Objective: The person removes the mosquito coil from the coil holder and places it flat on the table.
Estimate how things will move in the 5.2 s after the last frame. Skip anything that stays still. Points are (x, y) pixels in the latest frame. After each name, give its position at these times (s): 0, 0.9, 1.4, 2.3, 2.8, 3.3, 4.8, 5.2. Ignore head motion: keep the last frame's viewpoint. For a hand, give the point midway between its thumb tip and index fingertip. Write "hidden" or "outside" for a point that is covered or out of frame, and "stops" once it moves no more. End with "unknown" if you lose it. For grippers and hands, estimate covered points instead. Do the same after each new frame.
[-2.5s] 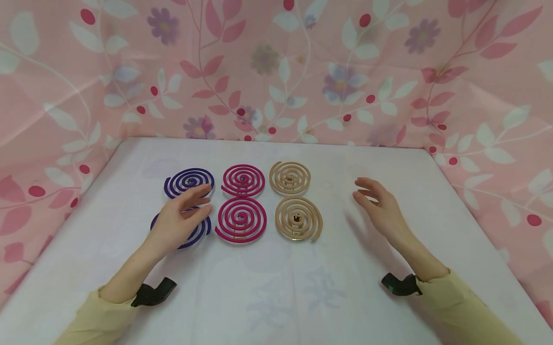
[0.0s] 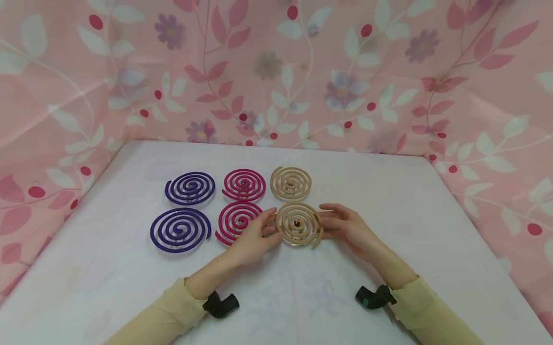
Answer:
beige mosquito coil: (299, 223) (301, 221) (319, 203) (336, 180) (340, 163) (344, 152) (341, 172) (340, 176)
left hand: (277, 223) (280, 219) (295, 201) (315, 181) (321, 162) (322, 155) (324, 177) (323, 179)
right hand: (320, 214) (323, 211) (340, 199) (358, 177) (364, 162) (366, 149) (361, 170) (360, 172)

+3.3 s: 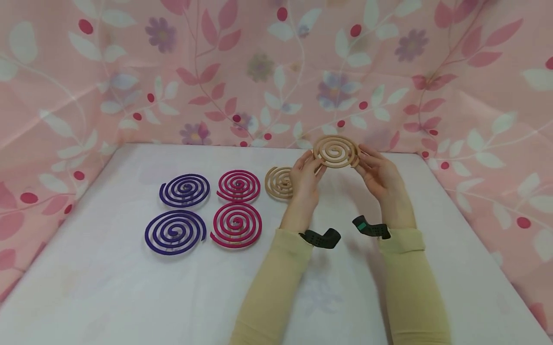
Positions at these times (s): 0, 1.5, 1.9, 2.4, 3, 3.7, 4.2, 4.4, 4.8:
beige mosquito coil: (335, 151) (333, 171) (332, 175) stops
left hand: (315, 154) (317, 176) (317, 178) (320, 177) (321, 179) (323, 178) (324, 169) (311, 160) (278, 158)
right hand: (358, 148) (355, 168) (354, 171) (357, 171) (355, 172) (356, 169) (352, 156) (345, 154) (335, 154)

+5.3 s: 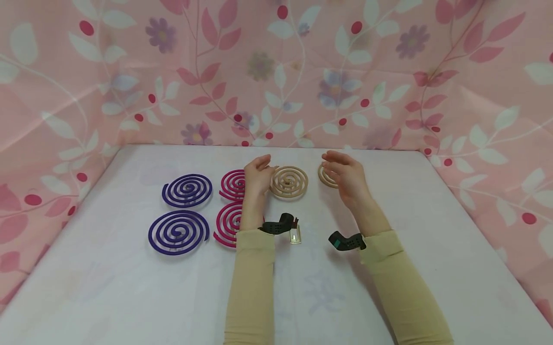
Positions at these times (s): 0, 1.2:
right hand: (325, 158) (303, 180)

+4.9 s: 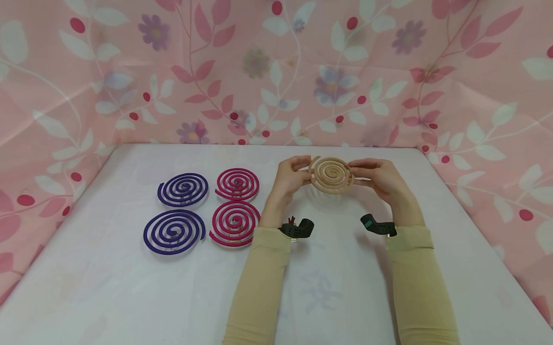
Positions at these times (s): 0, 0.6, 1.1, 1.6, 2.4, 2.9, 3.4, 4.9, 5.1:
beige mosquito coil: (331, 174) (338, 178) (339, 182) (338, 192) (338, 197) (340, 200) stops
left hand: (311, 167) (318, 171) (320, 174) (320, 183) (319, 189) (320, 190) (320, 189) (319, 189) (323, 183)
right hand: (348, 167) (355, 170) (356, 172) (354, 180) (354, 185) (356, 186) (357, 185) (358, 181) (360, 165)

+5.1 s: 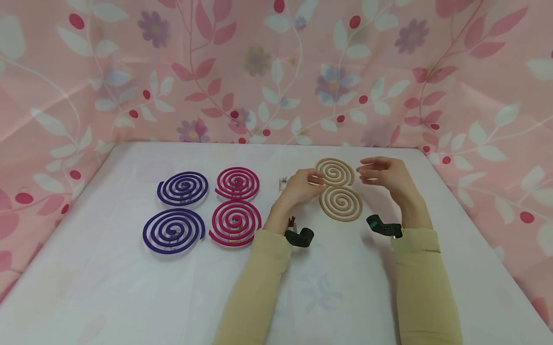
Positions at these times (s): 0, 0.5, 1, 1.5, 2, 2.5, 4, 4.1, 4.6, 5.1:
left hand: (324, 183) (266, 184) (213, 207) (214, 216) stops
right hand: (361, 166) (317, 159) (272, 186) (260, 209) (255, 217) (254, 219) (255, 219) (255, 218) (256, 217) (258, 212)

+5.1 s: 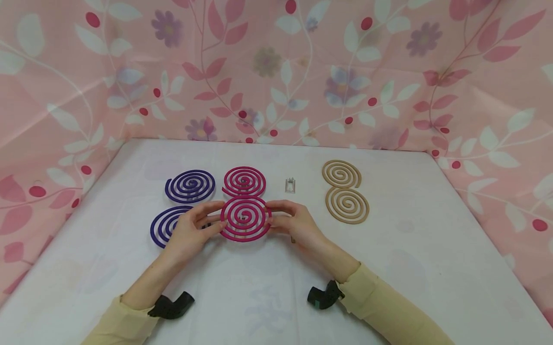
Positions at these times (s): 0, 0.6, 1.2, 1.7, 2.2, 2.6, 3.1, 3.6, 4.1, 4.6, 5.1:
magenta mosquito coil: (245, 218) (259, 214) (294, 217) (311, 216) (336, 208) (355, 207) (356, 219) (356, 225) (356, 238) (358, 243) (358, 244)
left hand: (223, 214) (234, 210) (269, 210) (289, 210) (314, 203) (334, 202) (335, 212) (336, 218) (338, 226) (341, 231) (343, 232)
right hand: (264, 212) (281, 206) (316, 208) (333, 209) (359, 200) (376, 200) (373, 208) (373, 216) (372, 225) stops

